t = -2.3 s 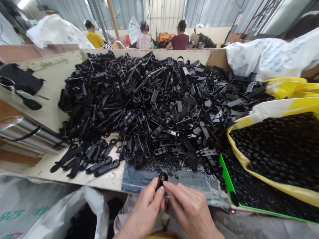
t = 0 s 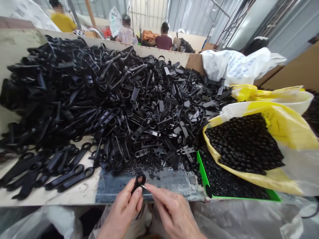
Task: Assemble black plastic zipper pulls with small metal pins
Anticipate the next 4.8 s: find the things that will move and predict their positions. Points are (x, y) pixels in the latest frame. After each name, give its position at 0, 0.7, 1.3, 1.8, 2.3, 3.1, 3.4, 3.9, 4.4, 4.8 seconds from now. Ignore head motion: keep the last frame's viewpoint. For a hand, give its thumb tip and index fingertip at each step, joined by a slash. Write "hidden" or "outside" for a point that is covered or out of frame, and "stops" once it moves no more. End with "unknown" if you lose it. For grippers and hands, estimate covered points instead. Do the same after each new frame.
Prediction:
black plastic zipper pull with ring end: (139, 185) (137, 186) (138, 184) (126, 195) (123, 195) (136, 187) (133, 189) (137, 188) (139, 185) (141, 186)
thin metal pick tool: (145, 188) (144, 190) (143, 188) (150, 162) (145, 152) (177, 191) (171, 195) (160, 202) (148, 211) hidden
flat black plastic cover piece: hidden hidden hidden hidden hidden (154, 195) (147, 201) (143, 186) (142, 182) (141, 181)
left hand: (142, 186)/(144, 185) (143, 186)/(145, 189) (143, 187)/(141, 182) (133, 180)/(135, 186) (130, 183)/(135, 179) (149, 180)/(143, 171) (143, 184)/(140, 174) (141, 181)/(145, 172) (144, 183)/(145, 176) (144, 182)/(144, 175)
right hand: (156, 198)/(144, 187) (158, 202)/(142, 187) (154, 208)/(142, 186) (150, 164)/(147, 163) (146, 157)/(142, 145) (163, 193)/(157, 190) (157, 209)/(147, 198) (151, 199)/(145, 190) (148, 199)/(143, 190) (149, 197)/(146, 187)

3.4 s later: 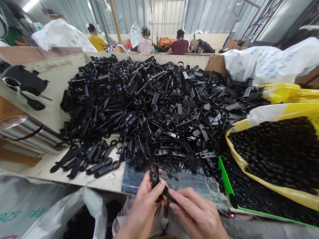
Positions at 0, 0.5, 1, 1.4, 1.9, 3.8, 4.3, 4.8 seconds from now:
black plastic zipper pull with ring end: (156, 182) (159, 181) (161, 180) (162, 181) (175, 200) hidden hidden hidden
black plastic zipper pull with ring end: hidden hidden hidden hidden hidden (157, 191) (153, 191) (149, 192)
thin metal pick tool: (192, 194) (181, 198) (169, 203) hidden hidden hidden (176, 155) (169, 143)
flat black plastic cover piece: (168, 194) (165, 180) (163, 177) (162, 177) (174, 203) hidden hidden hidden
left hand: (165, 178)/(161, 170) (163, 175)/(166, 168) (166, 178)/(166, 173) (166, 178)/(164, 172) (172, 211)/(180, 192) (158, 180)/(165, 179) (159, 178)/(162, 172) (155, 178)/(158, 175)
right hand: (178, 204)/(169, 191) (173, 193)/(167, 184) (170, 193)/(165, 184) (170, 192)/(167, 182) (167, 201)/(163, 195) (156, 209)/(160, 210) (175, 158)/(177, 159) (168, 146)/(165, 148)

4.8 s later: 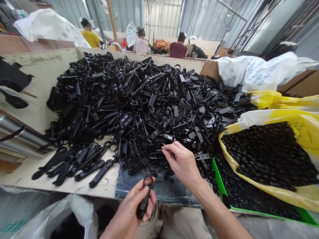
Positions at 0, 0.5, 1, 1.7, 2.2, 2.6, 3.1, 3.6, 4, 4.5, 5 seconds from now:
black plastic zipper pull with ring end: (145, 199) (142, 197) (146, 196) (157, 208) (160, 209) (161, 210) (162, 202) (154, 208) (153, 214) (154, 224) (145, 178)
thin metal pick tool: (165, 145) (147, 150) (176, 168) (181, 197) (182, 205) (181, 203) (175, 200) (169, 196) (171, 203) (172, 211) (166, 182)
black plastic insert piece: hidden hidden (160, 165) (168, 198) (166, 203) (165, 206) hidden hidden hidden hidden hidden
left hand: (151, 183)/(153, 179) (149, 183)/(153, 179) (149, 181)/(156, 179) (163, 214)/(172, 198) (170, 208)/(173, 207) (169, 209)/(174, 202) (161, 207)/(161, 185) (166, 210)/(157, 192) (167, 212)/(163, 202) (165, 223)/(167, 220) (145, 179)/(147, 177)
right hand: (164, 149)/(160, 151) (153, 154)/(152, 155) (162, 167)/(163, 166) (165, 205)/(165, 198) (166, 207)/(163, 203) (174, 224)/(169, 193) (164, 199)/(159, 188) (164, 195)/(154, 188) (160, 204)/(152, 195) (162, 218)/(151, 210) (165, 181)/(160, 184)

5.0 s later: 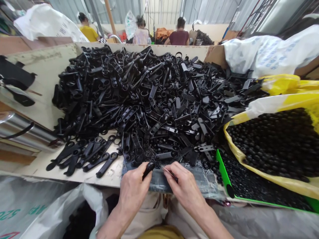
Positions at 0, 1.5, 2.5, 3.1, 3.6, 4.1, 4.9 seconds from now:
black plastic zipper pull with ring end: (149, 169) (148, 182) (142, 177) (145, 178) (147, 180) (148, 177) (156, 191)
thin metal pick tool: (168, 173) (175, 173) (175, 177) (172, 178) (172, 180) (176, 180) (174, 186)
left hand: (148, 170)/(150, 168) (144, 182)/(150, 177) (151, 173)/(150, 182) (155, 176)/(153, 185) (156, 180)/(154, 188) (161, 176)/(158, 184) (162, 195)/(163, 180)
right hand: (167, 172)/(162, 174) (168, 168)/(164, 172) (164, 175)/(161, 179) (161, 178)/(159, 184) (161, 180)/(160, 187) (163, 179)/(161, 184) (165, 185)/(161, 183)

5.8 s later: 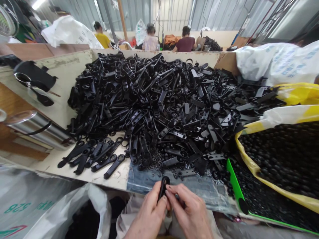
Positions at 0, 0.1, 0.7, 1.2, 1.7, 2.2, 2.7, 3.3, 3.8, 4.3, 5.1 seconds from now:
black plastic zipper pull with ring end: (163, 189) (162, 186) (160, 184) (160, 184) (160, 184) (161, 185) (158, 182) (158, 183) (150, 181) (157, 186) hidden
thin metal pick tool: (177, 197) (177, 198) (166, 190) (167, 189) (165, 189) (165, 191) (162, 185) (163, 188) (173, 178) (183, 167) hidden
left hand: (168, 195)/(165, 181) (168, 193)/(165, 182) (164, 190)/(161, 179) (164, 190)/(160, 179) (162, 189)/(159, 179) (161, 190)/(160, 179) (163, 186)/(161, 178) (163, 186)/(161, 180) (159, 181)/(157, 182) (158, 177)/(161, 172) unknown
right hand: (170, 191)/(165, 195) (171, 193)/(163, 190) (173, 198)/(162, 194) (176, 202)/(164, 191) (175, 205)/(163, 195) (173, 202)/(164, 197) (174, 201)/(166, 198) (171, 197)/(163, 199) (201, 199)/(193, 198) (188, 171)/(183, 174) (176, 200)/(168, 186)

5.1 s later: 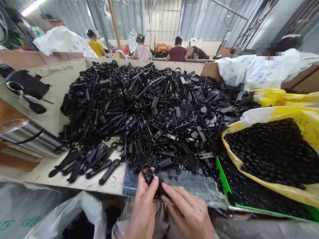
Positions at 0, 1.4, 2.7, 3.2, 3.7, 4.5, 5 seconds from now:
black plastic zipper pull with ring end: hidden (160, 187) (169, 197) (174, 202) (180, 210) (175, 192) (167, 190)
thin metal pick tool: hidden hidden (180, 197) (189, 205) (193, 219) hidden hidden
flat black plastic cover piece: (161, 184) (160, 186) (168, 200) (172, 204) (179, 211) (173, 194) (164, 192)
right hand: (170, 198)/(162, 185) (169, 195)/(165, 192) (165, 200)/(158, 190) (167, 206)/(162, 198) (169, 216)/(163, 202) (173, 191)/(167, 188) (160, 190)/(155, 185)

